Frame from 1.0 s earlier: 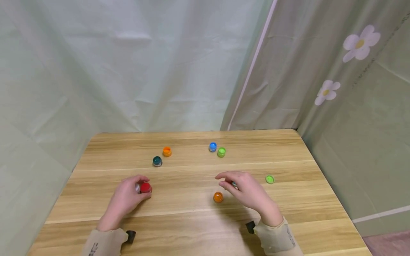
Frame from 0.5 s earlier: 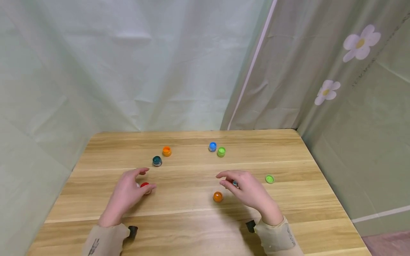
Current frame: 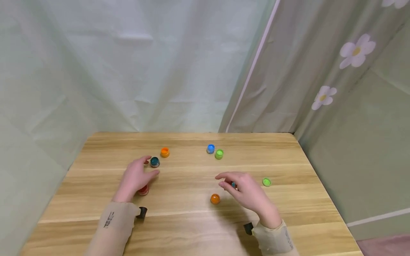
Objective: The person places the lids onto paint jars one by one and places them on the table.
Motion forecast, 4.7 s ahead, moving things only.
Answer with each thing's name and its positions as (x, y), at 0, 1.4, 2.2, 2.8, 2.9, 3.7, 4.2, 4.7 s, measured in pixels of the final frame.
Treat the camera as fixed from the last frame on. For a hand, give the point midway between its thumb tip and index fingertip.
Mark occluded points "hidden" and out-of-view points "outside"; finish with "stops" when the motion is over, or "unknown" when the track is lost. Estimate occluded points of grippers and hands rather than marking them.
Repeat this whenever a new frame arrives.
dark teal paint jar: (154, 163) (153, 159) (167, 160) (178, 165) (178, 166) (184, 169) stops
left hand: (148, 164) (149, 159) (164, 160) (173, 164) (173, 166) (176, 170) stops
right hand: (210, 183) (213, 181) (223, 173) (225, 172) (225, 172) (221, 185) stops

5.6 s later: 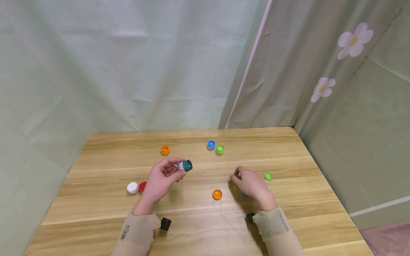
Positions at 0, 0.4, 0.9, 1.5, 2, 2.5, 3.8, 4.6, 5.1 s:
dark teal paint jar: (185, 166) (185, 167) (187, 167) (188, 167) (189, 168) (189, 169) stops
dark teal jar lid: (233, 171) (232, 168) (210, 160) (203, 161) (198, 165) (196, 168) stops
left hand: (177, 167) (178, 168) (179, 169) (181, 168) (182, 169) stops
right hand: (225, 177) (223, 169) (198, 161) (193, 162) (189, 167) (188, 169) (190, 173) (194, 166) (188, 172)

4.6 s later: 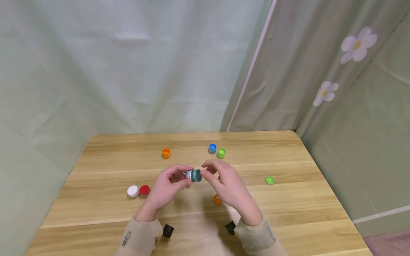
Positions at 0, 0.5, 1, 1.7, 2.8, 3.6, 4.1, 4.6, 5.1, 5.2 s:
dark teal paint jar: (191, 175) (190, 175) (192, 177) (190, 175) (191, 177) (193, 177) (192, 178) (188, 173) (178, 170) (173, 171)
dark teal jar lid: (198, 176) (198, 175) (199, 176) (197, 176) (197, 177) (201, 176) (198, 178) (194, 173) (182, 169) (176, 169)
left hand: (185, 176) (184, 175) (186, 178) (185, 176) (186, 178) (189, 180) (188, 180) (186, 175) (175, 169) (171, 171)
right hand: (194, 170) (189, 176) (193, 177) (190, 178) (189, 180) (191, 180) (189, 182) (195, 169) (206, 164) (207, 165)

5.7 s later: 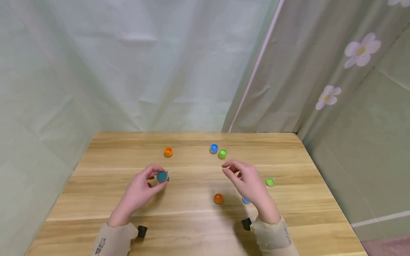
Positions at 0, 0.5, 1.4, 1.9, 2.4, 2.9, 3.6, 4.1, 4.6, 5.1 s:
dark teal paint jar: (163, 178) (159, 184) (157, 189) (157, 189) (158, 190) (158, 190) (158, 190) (158, 190) (158, 190) hidden
dark teal jar lid: (162, 176) (160, 182) (157, 187) (157, 187) (157, 186) (157, 186) (157, 186) (157, 186) (157, 186) hidden
orange paint jar: (168, 153) (168, 153) (168, 153) (168, 153) (168, 153) (168, 153) (168, 152) (168, 149) (179, 147) (179, 164)
left hand: (158, 178) (156, 181) (154, 188) (152, 190) (157, 176) (159, 153) (162, 152) (162, 149) (175, 146) (173, 164)
right hand: (215, 169) (218, 171) (224, 179) (225, 180) (226, 180) (224, 183) (222, 184) (220, 183) (217, 184) (217, 185)

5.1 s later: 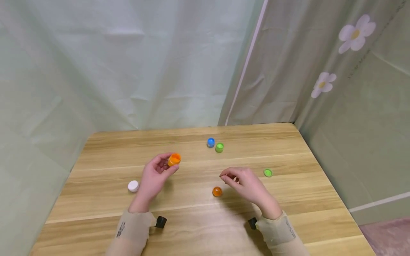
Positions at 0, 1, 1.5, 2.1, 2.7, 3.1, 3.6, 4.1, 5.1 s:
orange paint jar: (174, 160) (177, 169) (178, 168) (180, 171) (181, 170) (181, 170) (183, 171) (186, 173) (187, 176)
orange jar lid: (217, 192) (217, 192) (217, 191) (218, 191) (217, 191) (215, 186) (209, 177) (199, 169) (195, 174)
left hand: (169, 160) (171, 170) (172, 169) (174, 173) (174, 172) (175, 171) (176, 172) (179, 173) (182, 176)
right hand: (214, 180) (206, 191) (205, 195) (206, 195) (208, 195) (204, 187) (202, 179) (188, 168) (185, 175)

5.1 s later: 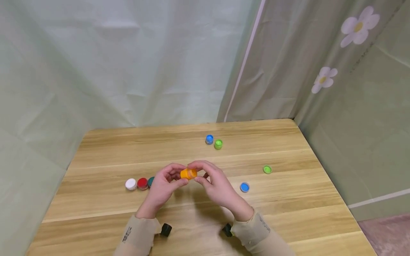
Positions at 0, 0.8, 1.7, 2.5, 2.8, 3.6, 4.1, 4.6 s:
right hand: (184, 173) (185, 175) (194, 174) (187, 176) (187, 176) (193, 171) (186, 176) (187, 175)

